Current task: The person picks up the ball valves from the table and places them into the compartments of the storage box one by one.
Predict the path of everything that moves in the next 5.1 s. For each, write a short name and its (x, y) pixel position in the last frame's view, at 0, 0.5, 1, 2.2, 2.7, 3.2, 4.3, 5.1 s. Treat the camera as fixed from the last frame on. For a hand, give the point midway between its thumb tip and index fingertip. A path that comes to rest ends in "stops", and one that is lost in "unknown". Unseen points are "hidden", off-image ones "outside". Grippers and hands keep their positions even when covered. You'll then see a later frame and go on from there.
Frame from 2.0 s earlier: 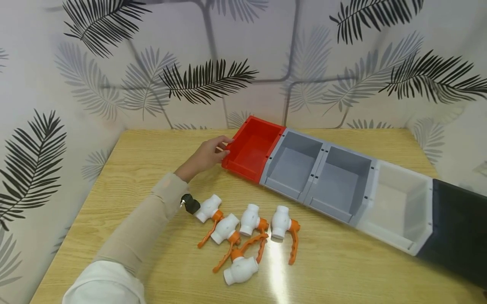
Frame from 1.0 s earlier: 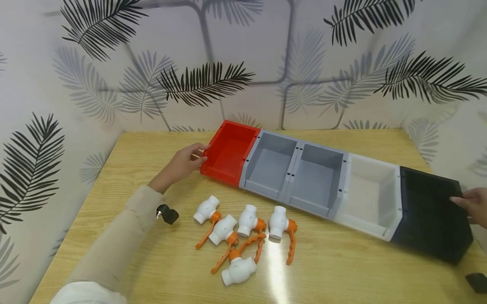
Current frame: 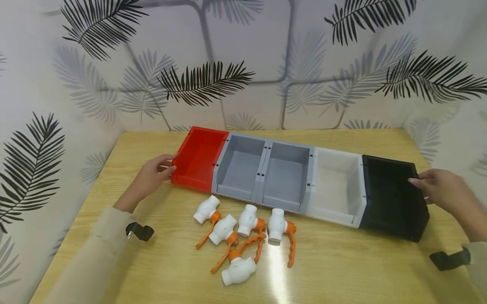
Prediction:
five-compartment multicolored storage box: (286, 175) (269, 173) (258, 173) (254, 175) (254, 175) (253, 171) (255, 158) (256, 148)
left hand: (184, 162) (167, 168) (153, 175) (146, 185) (147, 187) (151, 183) (157, 172) (163, 161)
right hand: (400, 178) (378, 167) (362, 159) (372, 183) (371, 188) (369, 185) (365, 172) (359, 161)

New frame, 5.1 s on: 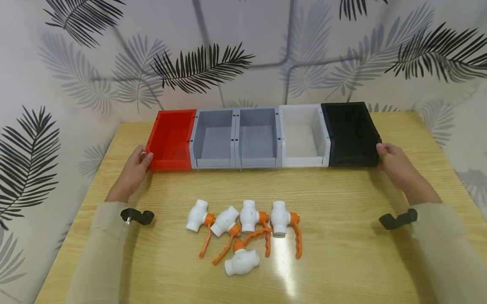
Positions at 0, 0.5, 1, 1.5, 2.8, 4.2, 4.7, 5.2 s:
left hand: (161, 153) (163, 150) (163, 149) (163, 149) (159, 115) stops
right hand: (366, 148) (364, 141) (364, 140) (363, 142) (323, 187) (293, 227) stops

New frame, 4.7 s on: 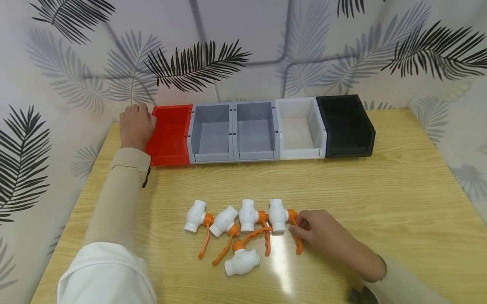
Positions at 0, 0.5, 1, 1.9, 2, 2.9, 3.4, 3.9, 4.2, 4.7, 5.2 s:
white ball valve with orange handle: (281, 215) (281, 216) (281, 215) (285, 209) (286, 208) (313, 176) (332, 163) (345, 153) (349, 146) (351, 133) (346, 121)
right hand: (291, 223) (291, 222) (291, 222) (294, 217) (295, 216) (319, 189) (334, 177) (348, 167) (352, 160) (357, 147) (356, 134)

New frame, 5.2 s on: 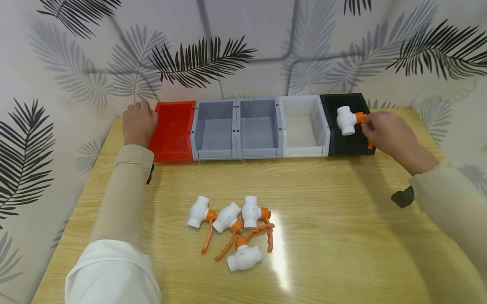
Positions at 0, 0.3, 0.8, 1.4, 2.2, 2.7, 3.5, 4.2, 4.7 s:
white ball valve with orange handle: (349, 120) (345, 118) (341, 122) (339, 126) stops
right hand: (359, 132) (355, 129) (349, 130) (344, 132) (342, 131) (340, 133) (339, 133) (339, 133) (343, 132)

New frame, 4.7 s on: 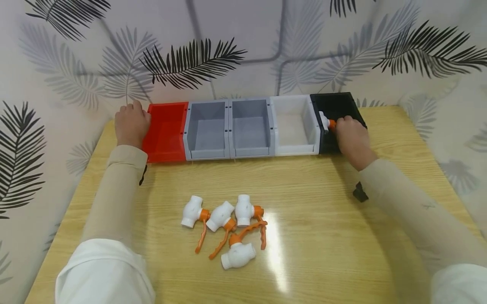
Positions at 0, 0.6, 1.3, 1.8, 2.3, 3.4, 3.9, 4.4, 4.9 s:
white ball valve with orange handle: (247, 210) (247, 210) (247, 210) (247, 210) (247, 211) (255, 211) (260, 212) (267, 213) (271, 210)
white ball valve with orange handle: (238, 253) (238, 253) (238, 253) (238, 253) (238, 253) (246, 253) (261, 256) (272, 257) (272, 257)
right hand: (333, 130) (317, 164) (276, 217) (267, 226) (264, 226) (272, 223) (280, 217) (287, 208) (291, 204)

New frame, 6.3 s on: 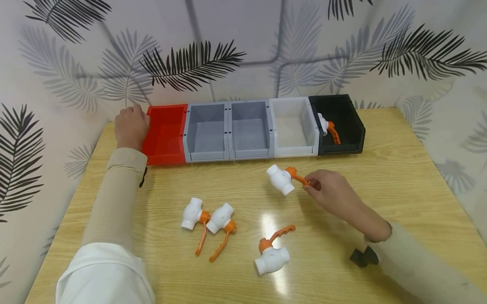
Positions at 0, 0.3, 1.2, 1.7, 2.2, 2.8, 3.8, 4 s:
white ball valve with orange handle: (283, 179) (290, 166) (292, 142) (288, 135) (287, 133) (286, 130) (284, 119) (284, 118)
right hand: (301, 184) (308, 176) (306, 155) (301, 150) (299, 147) (299, 142) (296, 132) (295, 132)

